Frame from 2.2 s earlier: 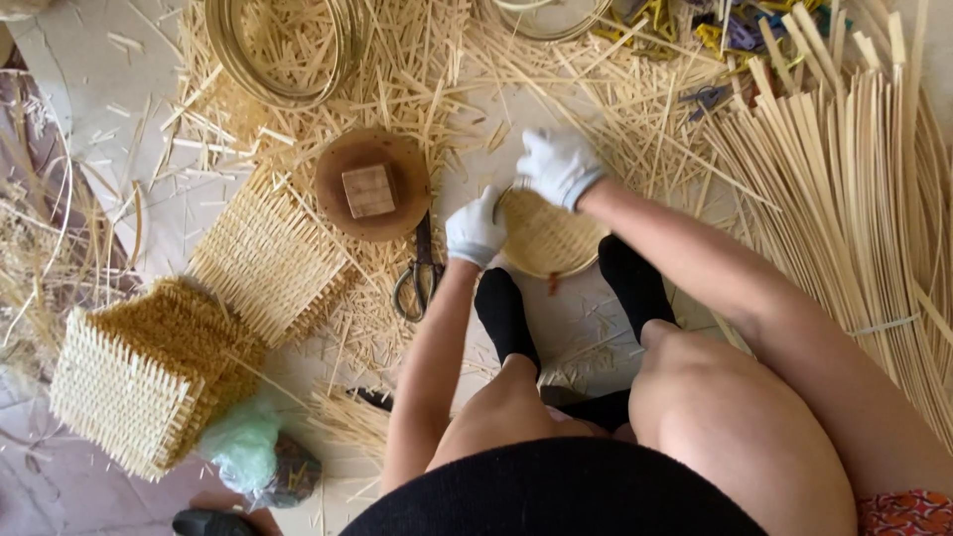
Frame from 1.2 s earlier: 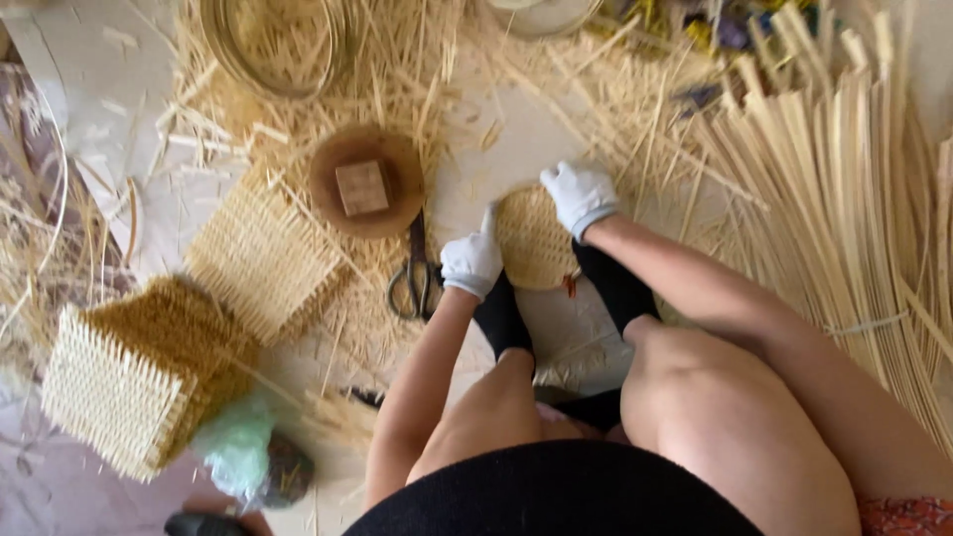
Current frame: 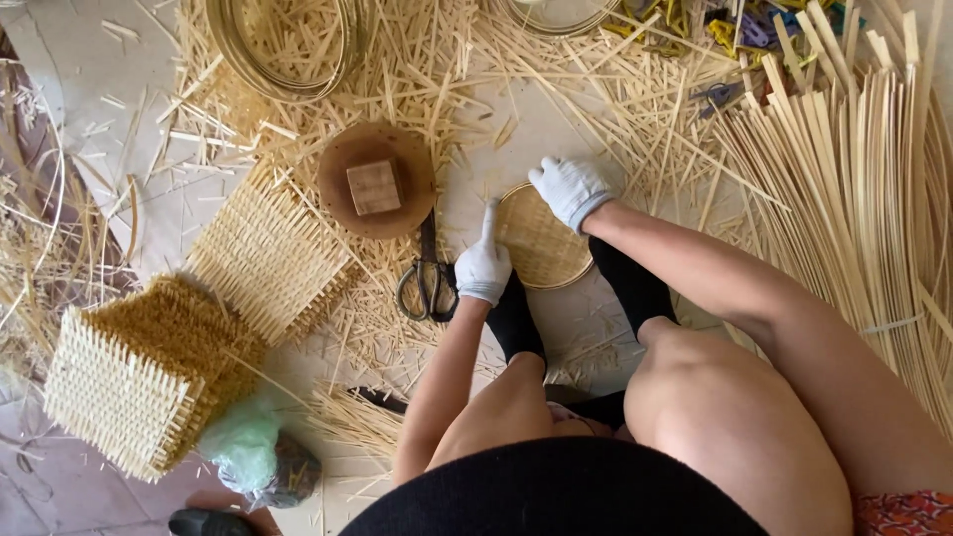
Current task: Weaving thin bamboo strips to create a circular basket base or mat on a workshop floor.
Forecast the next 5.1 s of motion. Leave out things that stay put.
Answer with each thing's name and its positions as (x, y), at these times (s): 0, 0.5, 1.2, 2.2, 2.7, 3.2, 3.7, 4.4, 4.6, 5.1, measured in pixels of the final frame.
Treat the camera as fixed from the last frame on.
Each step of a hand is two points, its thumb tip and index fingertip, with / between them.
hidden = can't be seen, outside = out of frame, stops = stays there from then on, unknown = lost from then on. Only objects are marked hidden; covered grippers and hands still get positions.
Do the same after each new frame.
round woven bamboo tray with red clip: (542, 235) (539, 237) (548, 246) (546, 257) (547, 252) (552, 251) (547, 252) (528, 195) (526, 198) (547, 258)
left hand: (497, 248)/(487, 197) (501, 204)/(508, 186) (503, 223)/(495, 217) (509, 218)/(503, 213) (508, 217)/(500, 220) (514, 215)/(504, 218) (430, 251)/(436, 248) (473, 241)/(471, 224) (466, 240)/(464, 224) (488, 260)/(486, 231)
right hand: (549, 185)/(544, 178) (546, 187)/(541, 167) (530, 193)/(532, 185) (551, 205)/(551, 204) (544, 203)/(552, 192) (529, 210)/(533, 190) (546, 200)/(546, 194) (597, 169)/(593, 154) (599, 178)/(594, 160) (571, 206)/(556, 169)

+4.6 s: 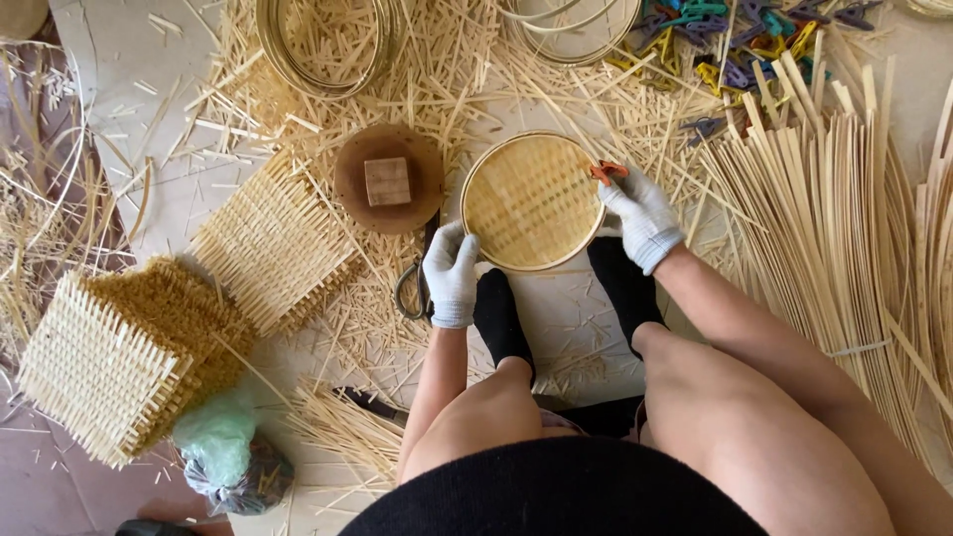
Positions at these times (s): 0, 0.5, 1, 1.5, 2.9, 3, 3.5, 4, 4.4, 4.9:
round woven bamboo tray with red clip: (533, 201) (555, 251) (559, 271) (552, 282) hidden hidden hidden hidden hidden hidden
square woven bamboo mat: (274, 243) (274, 243) (274, 243) (274, 243) (239, 230) (179, 249) (555, 227) (536, 228) stops
wooden disc with block handle: (389, 177) (389, 177) (389, 177) (389, 177) (389, 177) (389, 177) (389, 177) (390, 156) (537, 229) (540, 232)
left hand: (472, 236)/(471, 222) (499, 249)/(499, 221) (499, 248)/(501, 224) (514, 254)/(519, 225) (234, 249)/(241, 256) (199, 260)/(203, 263) (526, 275)/(530, 251) (414, 171)/(365, 139) (544, 245)/(540, 202) (551, 250)/(548, 208)
right hand: (603, 187)/(599, 170) (582, 203)/(570, 167) (577, 211)/(567, 200) (547, 236)/(535, 221) (860, 65)/(798, 101) (836, 76)/(776, 111) (598, 203)/(593, 183) (581, 226)/(597, 209) (585, 213)/(587, 206) (584, 219)/(588, 212)

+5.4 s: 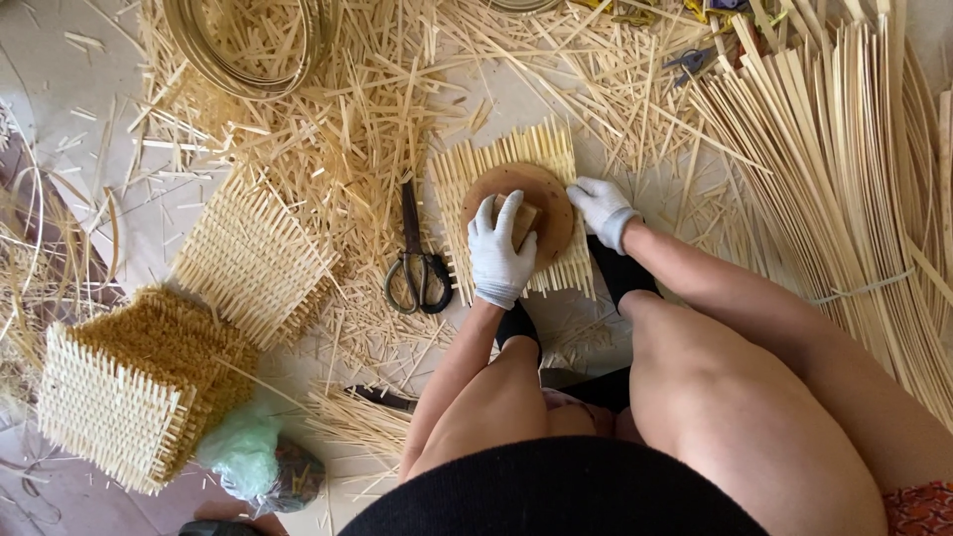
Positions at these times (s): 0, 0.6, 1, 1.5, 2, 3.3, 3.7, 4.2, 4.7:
square woven bamboo mat: (511, 211) (507, 209) (508, 211) (510, 212) (507, 207) (481, 198) (518, 192) (530, 204) (523, 207)
thin bamboo strip: hidden hidden hidden (405, 281) (419, 257) hidden hidden hidden hidden
left hand: (529, 237)/(517, 192) (437, 270)/(424, 262) (461, 296)/(464, 302) (432, 303)/(430, 300) (465, 290)/(465, 295) (379, 291)/(367, 272) (503, 244)/(509, 208) (492, 193)/(460, 154) (491, 198)/(465, 150)
right hand: (567, 185)/(561, 186) (547, 209)/(540, 201) (549, 207)/(538, 196) (549, 203)/(537, 195) (546, 204)/(535, 193) (517, 208)/(479, 215) (576, 198)/(527, 214) (553, 197)/(515, 115) (551, 209)/(529, 128)

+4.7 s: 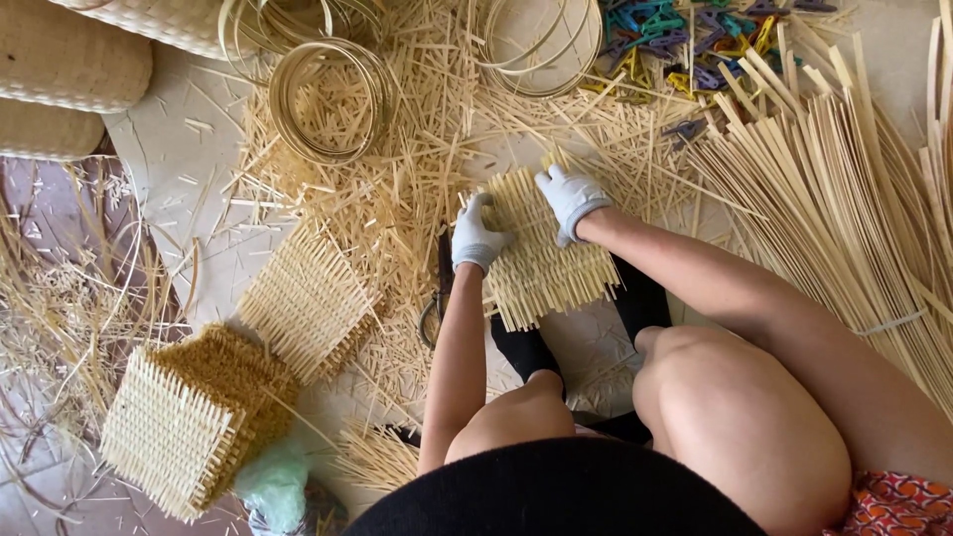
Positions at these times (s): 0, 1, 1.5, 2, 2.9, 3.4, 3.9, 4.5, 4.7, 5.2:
square woven bamboo mat: (539, 243) (512, 213) (514, 208) (526, 214) (517, 205) (515, 213) (527, 226) (515, 225) (518, 224) (528, 245)
left hand: (513, 236)/(491, 197) (514, 283)/(513, 225) (508, 271)/(516, 225) (518, 278)/(526, 230) (551, 264)/(530, 217) (548, 261)/(531, 214) (520, 255)/(522, 226) (486, 240)/(469, 217) (488, 240)/(475, 219) (507, 272)/(511, 241)
right hand: (565, 246)/(545, 179) (568, 262)/(537, 205) (568, 260)/(539, 205) (563, 263)/(543, 207) (523, 242)/(505, 189) (488, 202)/(492, 173) (552, 220)/(568, 193) (550, 213)/(565, 193) (551, 213)/(567, 194) (538, 151)/(547, 129)

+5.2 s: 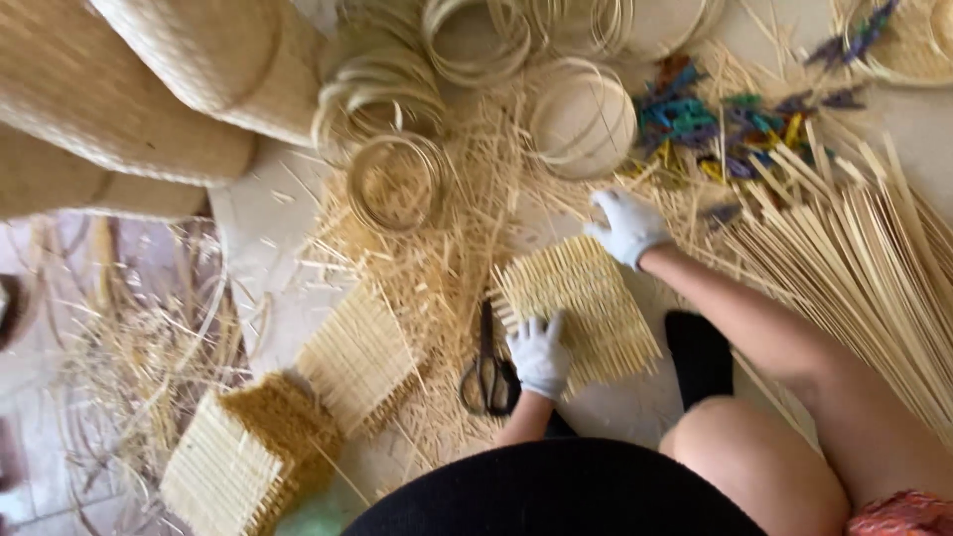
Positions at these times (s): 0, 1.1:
square woven bamboo mat: (575, 313) (567, 352)
thin bamboo hoop: (581, 119) (554, 313)
left hand: (553, 338)/(558, 308) (498, 344)/(486, 312)
right hand: (585, 226)/(593, 206) (598, 349)/(588, 338)

